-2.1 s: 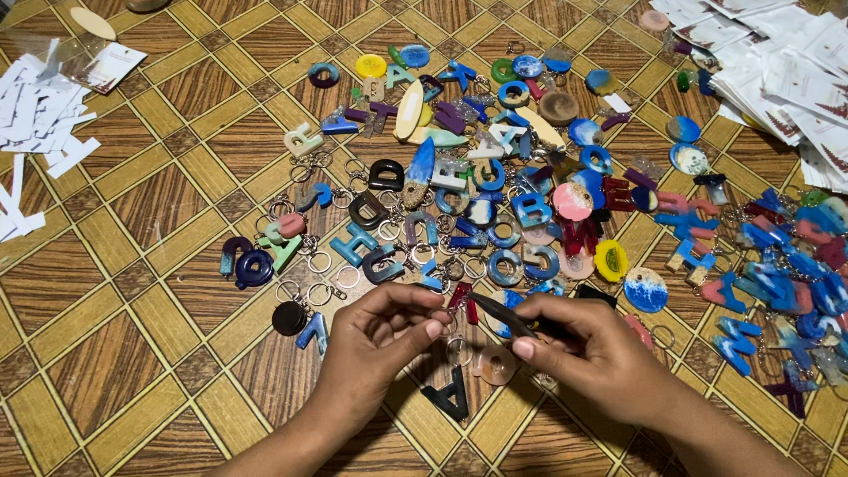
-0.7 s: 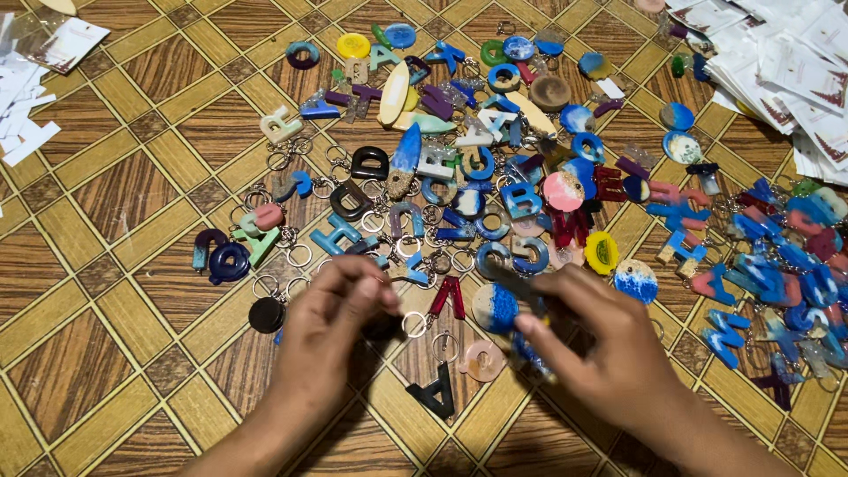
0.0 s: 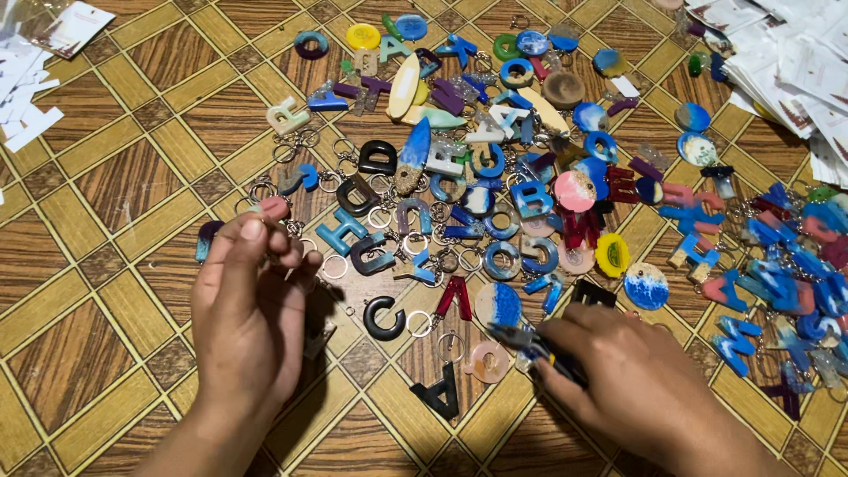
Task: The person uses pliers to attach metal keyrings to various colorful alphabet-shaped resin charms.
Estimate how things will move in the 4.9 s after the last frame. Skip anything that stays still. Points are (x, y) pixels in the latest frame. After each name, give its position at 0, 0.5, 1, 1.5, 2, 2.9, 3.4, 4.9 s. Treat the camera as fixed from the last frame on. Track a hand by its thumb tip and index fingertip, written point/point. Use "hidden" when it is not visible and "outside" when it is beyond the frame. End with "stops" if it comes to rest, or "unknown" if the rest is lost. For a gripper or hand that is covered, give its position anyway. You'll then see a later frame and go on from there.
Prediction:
black-handled pliers: (533, 347) (475, 333) (381, 327) (413, 321) (408, 319) (394, 330) (404, 302) (414, 296)
left hand: (257, 227)/(270, 210) (230, 217)/(249, 212) (227, 221)/(234, 222) (249, 225)/(255, 220) (268, 226)/(271, 221) (280, 245)/(279, 241) (270, 241)/(269, 236) (274, 244)/(272, 232)
right hand: (542, 364)/(541, 335) (463, 353)/(473, 318) (391, 344)/(404, 322) (425, 336)/(433, 317) (412, 340)/(435, 322) (406, 342)/(413, 320) (427, 314)/(436, 302) (429, 304)/(416, 284)

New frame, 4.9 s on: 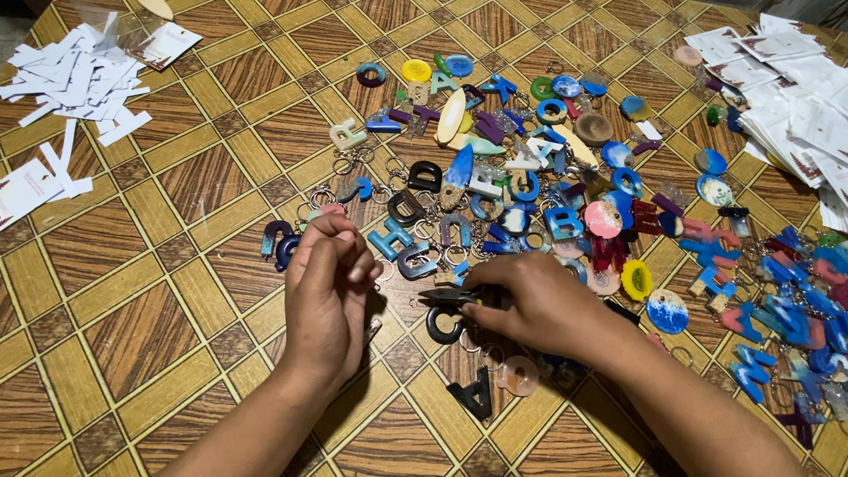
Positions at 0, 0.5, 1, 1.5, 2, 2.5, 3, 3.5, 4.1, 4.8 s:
black-handled pliers: (458, 298) (439, 309) (453, 308) (504, 305) (522, 332) (523, 331) (524, 335) (542, 337) (527, 338) (525, 345)
small metal jump ring: hidden hidden hidden (452, 301) (480, 322) (480, 318) (480, 322) (479, 329) (481, 328) (479, 335)
left hand: (348, 239)/(346, 229) (370, 245)/(372, 231) (372, 246)/(375, 237) (444, 291)/(458, 290) (479, 325)/(482, 325) (478, 321)/(484, 318) (476, 324)/(475, 324) (474, 337)/(472, 333) (477, 333)/(475, 330) (478, 341)/(477, 339)
right hand: (473, 306)/(460, 288) (464, 327)/(457, 306) (460, 316)/(450, 299) (518, 321)/(499, 306) (544, 347)/(520, 340) (540, 345)/(517, 338) (538, 352)/(524, 347) (559, 354)/(545, 345) (548, 359)/(528, 336) (547, 361)/(524, 349)

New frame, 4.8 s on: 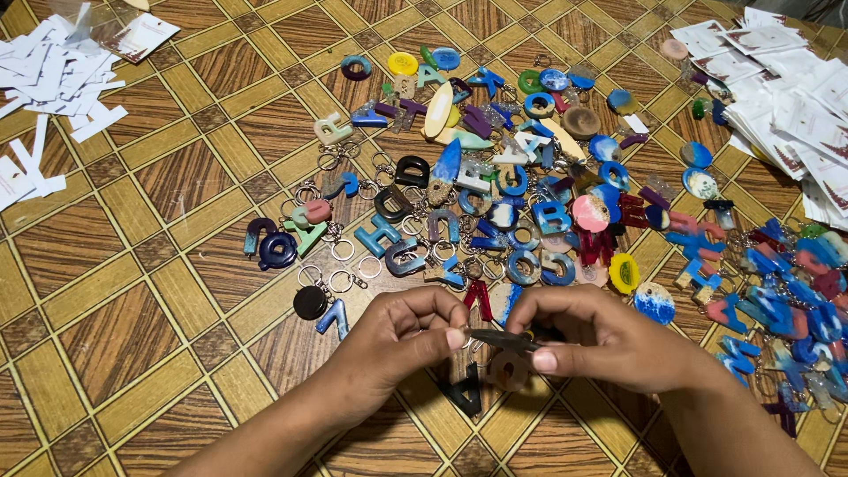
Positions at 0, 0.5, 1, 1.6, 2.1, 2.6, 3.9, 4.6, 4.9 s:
black-handled pliers: (511, 341) (506, 350) (505, 360) (508, 339) (505, 344) (503, 336) (486, 331) stops
small metal jump ring: (465, 331) (460, 344) (459, 354) (459, 314) (455, 316) (456, 300) (446, 305) stops
left hand: (464, 337)/(463, 335) (461, 350)/(460, 355) (454, 365)/(456, 365) (465, 327)/(460, 306) (460, 325)/(449, 309) (448, 304)/(447, 303) (441, 310)/(432, 315) (447, 321)/(430, 328) (445, 317)/(433, 318)
right hand: (532, 357)/(510, 345) (529, 362)/(500, 367) (531, 368)/(515, 391) (531, 347)/(519, 376) (530, 354)/(525, 385) (519, 347)/(513, 382) (487, 350)/(508, 351) (489, 365)/(496, 370) (493, 360)/(511, 362)

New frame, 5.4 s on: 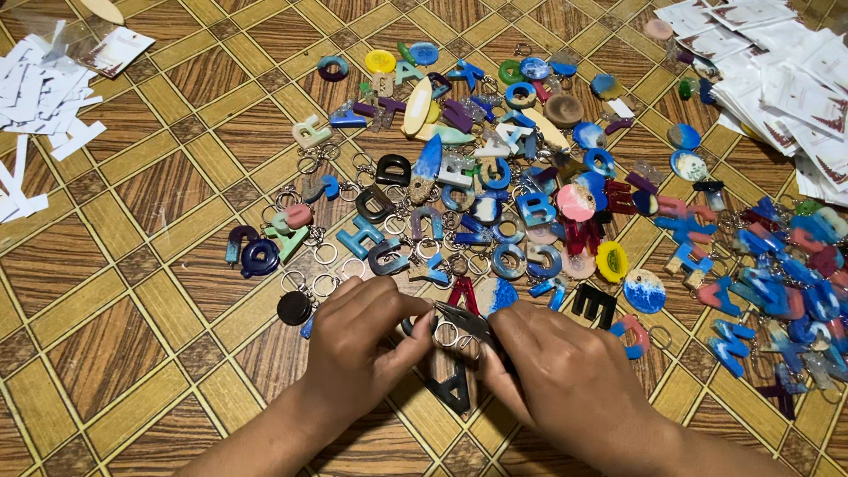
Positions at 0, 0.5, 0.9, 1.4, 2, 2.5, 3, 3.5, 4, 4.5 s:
left hand: (430, 314)/(419, 317) (427, 310)/(422, 308) (425, 309)/(425, 297) (427, 308)/(426, 299) (426, 310)/(428, 304) (426, 317)/(427, 309) (417, 306)/(414, 303) (428, 310)/(423, 305) (436, 317)/(431, 310) (427, 310)/(422, 303)
right hand: (483, 346)/(508, 341) (478, 354)/(490, 314) (483, 337)/(486, 297) (485, 338)/(485, 303) (484, 346)/(486, 309) (481, 357)/(480, 313) (479, 360)/(471, 318) (476, 359)/(468, 313) (501, 366)/(486, 312) (492, 366)/(487, 318)

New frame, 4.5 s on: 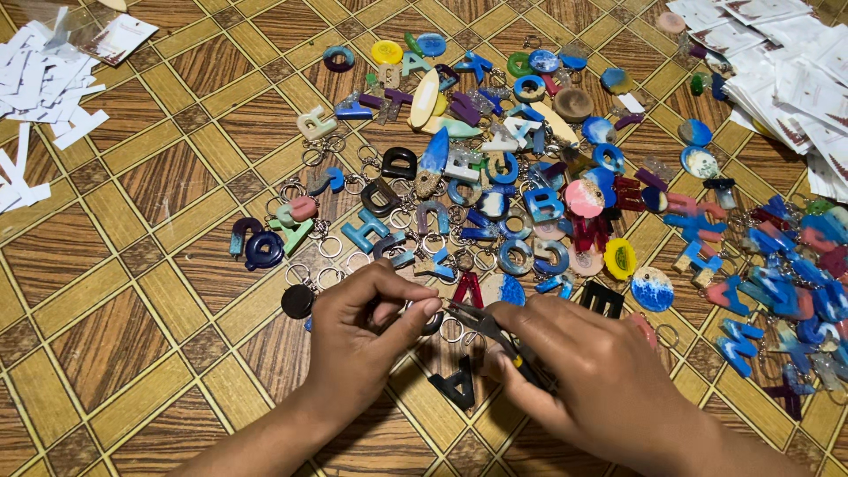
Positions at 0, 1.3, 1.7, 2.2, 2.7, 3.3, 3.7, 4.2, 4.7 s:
black-handled pliers: (489, 327) (456, 310) (458, 306) (450, 297) (446, 301) (449, 311) (478, 321) (481, 300) (496, 297)
small metal jump ring: (441, 302) (428, 296) (427, 293) (423, 292) (420, 293) (421, 297) (433, 299) (436, 286) (449, 291)
left hand: (433, 306)/(429, 299) (423, 299)/(417, 305) (426, 303)/(417, 303) (425, 300)/(417, 306) (422, 303)/(412, 310) (422, 310)/(409, 317) (431, 311)/(421, 317) (430, 290)/(435, 299) (446, 297)/(444, 299)
right hand: (499, 364)/(493, 314) (468, 343)/(470, 297) (475, 332)/(475, 285) (493, 303)/(463, 270) (489, 310)/(461, 276) (477, 335)/(462, 293) (480, 348)/(464, 300) (489, 323)/(470, 280) (494, 317)/(475, 279)

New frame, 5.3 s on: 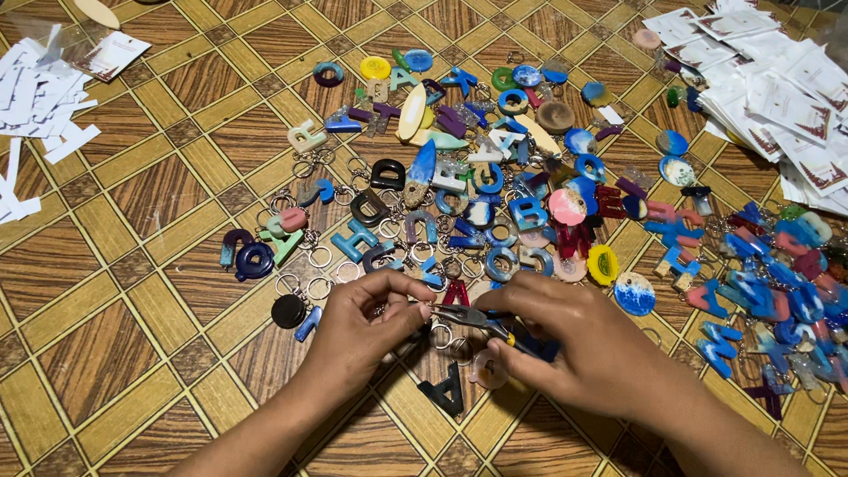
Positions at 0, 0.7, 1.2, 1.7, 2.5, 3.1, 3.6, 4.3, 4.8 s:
black-handled pliers: (485, 322) (484, 321) (466, 317) (479, 311) (460, 311) (457, 304) (453, 308) (442, 316) (439, 317)
small metal jump ring: (433, 306) (432, 305) (421, 294) (416, 288) (427, 304) (425, 295) (419, 290) (409, 301) (405, 304)
left hand: (431, 308)/(432, 299) (429, 308)/(426, 311) (425, 302)/(411, 304) (415, 294)/(416, 301) (423, 314)/(424, 319) (425, 305)/(423, 306) (417, 300)/(415, 298) (408, 307)/(396, 317) (407, 308)/(391, 322)
right hand: (487, 347)/(473, 311) (483, 343)/(471, 305) (463, 339)/(454, 309) (480, 336)/(474, 312) (498, 321)/(483, 296) (488, 326)/(483, 294) (469, 331)/(474, 302) (461, 337)/(461, 310) (458, 333)/(458, 310)

